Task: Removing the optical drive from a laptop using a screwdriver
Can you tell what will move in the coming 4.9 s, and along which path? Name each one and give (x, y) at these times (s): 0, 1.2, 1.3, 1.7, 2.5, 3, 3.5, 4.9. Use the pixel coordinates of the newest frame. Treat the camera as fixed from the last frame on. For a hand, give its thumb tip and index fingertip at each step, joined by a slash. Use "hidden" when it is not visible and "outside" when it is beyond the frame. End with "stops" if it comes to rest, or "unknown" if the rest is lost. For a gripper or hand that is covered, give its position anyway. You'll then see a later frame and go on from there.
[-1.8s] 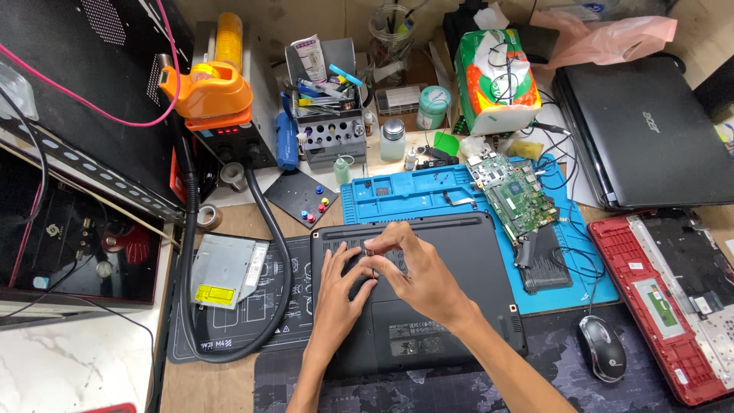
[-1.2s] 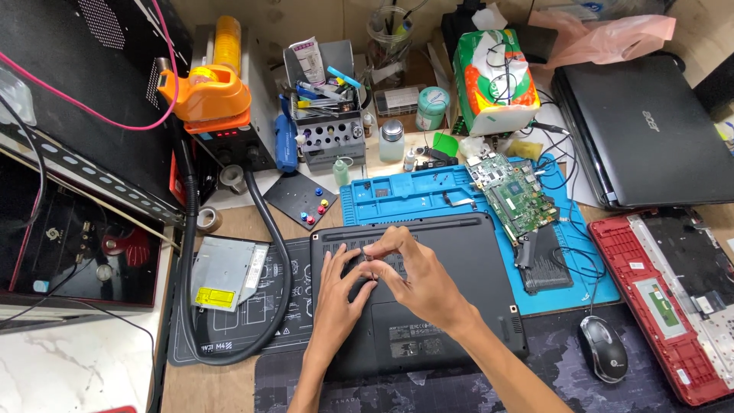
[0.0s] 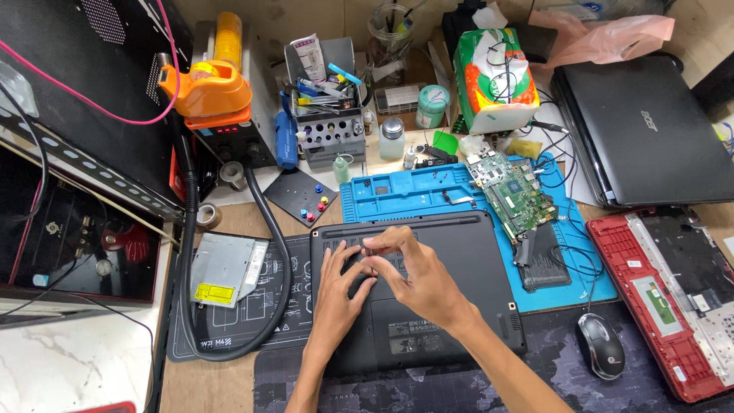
blue-handled screwdriver: (368, 256) (369, 256) (368, 256) (367, 256) (372, 258) (367, 258) (366, 259) (492, 287)
left hand: (372, 278)/(371, 277) (373, 279)/(373, 278) (373, 278)/(374, 278) (372, 278)/(373, 278) (372, 279)/(372, 277) (373, 279)/(373, 279) (373, 279)/(373, 278) (377, 320)/(376, 288)
right hand: (370, 263)/(371, 242) (371, 261)/(371, 242) (371, 261)/(371, 242) (370, 259)/(370, 241) (370, 267)/(376, 246) (371, 261)/(368, 244) (370, 260)/(367, 246) (494, 248)/(484, 271)

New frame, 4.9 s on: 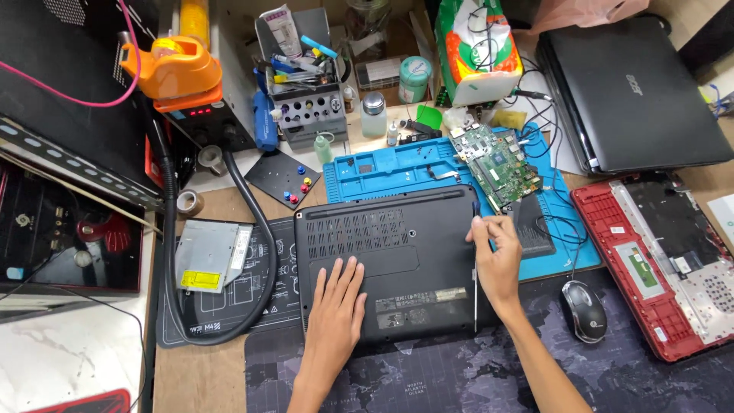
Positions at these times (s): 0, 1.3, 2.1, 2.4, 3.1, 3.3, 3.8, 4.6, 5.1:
black laptop with vented underside: (392, 270) (392, 270) (402, 267) (401, 265) (405, 260) (407, 264) (399, 284) (398, 277) (389, 281)
blue-handled screwdriver: (476, 258) (467, 255) (442, 345) (441, 360) (472, 330) (503, 302) (457, 209) (408, 199) (398, 205)
left hand: (364, 296)/(362, 265) (342, 285)/(316, 251) (397, 206)/(384, 197) (400, 202)/(384, 198) (377, 191)/(352, 204) (354, 210)/(332, 230) (336, 302)/(346, 301) (352, 313)/(367, 328) (339, 317)/(352, 330)
right hand: (477, 219)/(468, 243) (463, 227)/(460, 253) (436, 326)/(410, 341) (439, 330)/(409, 340) (477, 314)/(465, 335) (514, 284)/(497, 303) (463, 207)/(465, 235) (411, 199)/(419, 220) (401, 207)/(412, 225)

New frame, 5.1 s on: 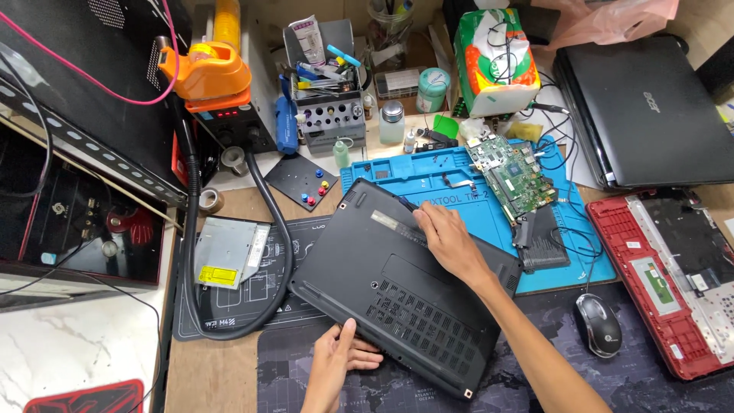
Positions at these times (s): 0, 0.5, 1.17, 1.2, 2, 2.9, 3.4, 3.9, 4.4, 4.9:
blue-handled screwdriver: (415, 212) (417, 209) (437, 229) (438, 229) (427, 216) (427, 217) (444, 219) (452, 220) (457, 233) (468, 233)
left hand: (352, 320)/(364, 334) (361, 319)/(367, 338) (361, 321)/(369, 345) (360, 320)/(369, 345) (335, 247)/(321, 233) (338, 252)/(324, 237) (364, 337)/(331, 258) (360, 336)/(328, 263) (360, 331)/(333, 258) (356, 246)/(343, 219)
right hand: (418, 215)/(428, 233) (420, 211)/(432, 228) (426, 207)/(430, 231) (426, 207)/(431, 231) (425, 214)/(427, 236) (422, 212)/(427, 236) (441, 212)/(448, 233) (450, 212)/(460, 235) (452, 207)/(449, 235) (468, 203)/(452, 206)

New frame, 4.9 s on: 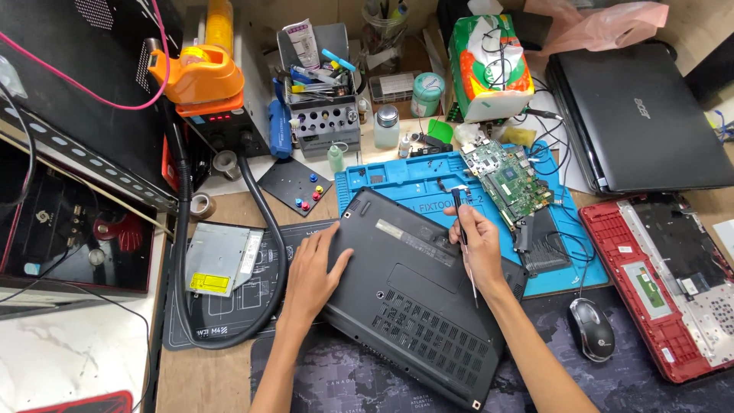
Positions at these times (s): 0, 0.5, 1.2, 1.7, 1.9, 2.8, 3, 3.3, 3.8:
blue-handled screwdriver: (463, 237) (451, 231) (445, 236) (446, 237) (444, 235) (447, 237) (449, 227) (442, 198) (418, 201)
silver optical drive with yellow label: (222, 259) (222, 259) (222, 259) (222, 259) (228, 258) (261, 251) (275, 248) (292, 248) (308, 244)
left hand: (350, 251)/(337, 224) (357, 246)/(343, 220) (308, 240)/(304, 232) (269, 252)/(212, 223) (270, 253)/(222, 225) (259, 242)/(261, 219) (278, 247)/(271, 219) (275, 243)/(281, 230) (273, 237)/(286, 239)
right hand: (463, 207)/(447, 211) (466, 210)/(465, 208) (457, 211)/(453, 213) (453, 207)/(445, 217) (453, 207)/(444, 218) (439, 211)/(437, 217) (442, 201)/(431, 208) (428, 201)/(432, 196) (417, 208)/(423, 210)

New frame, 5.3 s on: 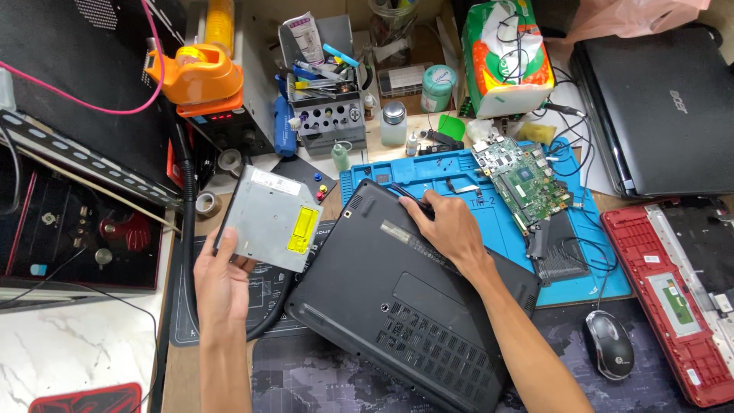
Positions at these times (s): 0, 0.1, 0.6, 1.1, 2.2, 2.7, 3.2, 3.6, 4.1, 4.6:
silver optical drive with yellow label: (272, 219) (274, 219) (283, 226) (271, 222) (281, 233) (269, 225) (278, 229) (278, 231) (291, 243) (299, 249)
left hand: (229, 228)/(231, 220) (233, 227)/(233, 220) (247, 230)/(247, 221) (233, 227)/(232, 219) (244, 232)/(245, 225) (231, 231)/(234, 226) (241, 233)/(243, 225) (241, 235)/(241, 225) (262, 250)/(259, 233) (288, 271)/(271, 244)

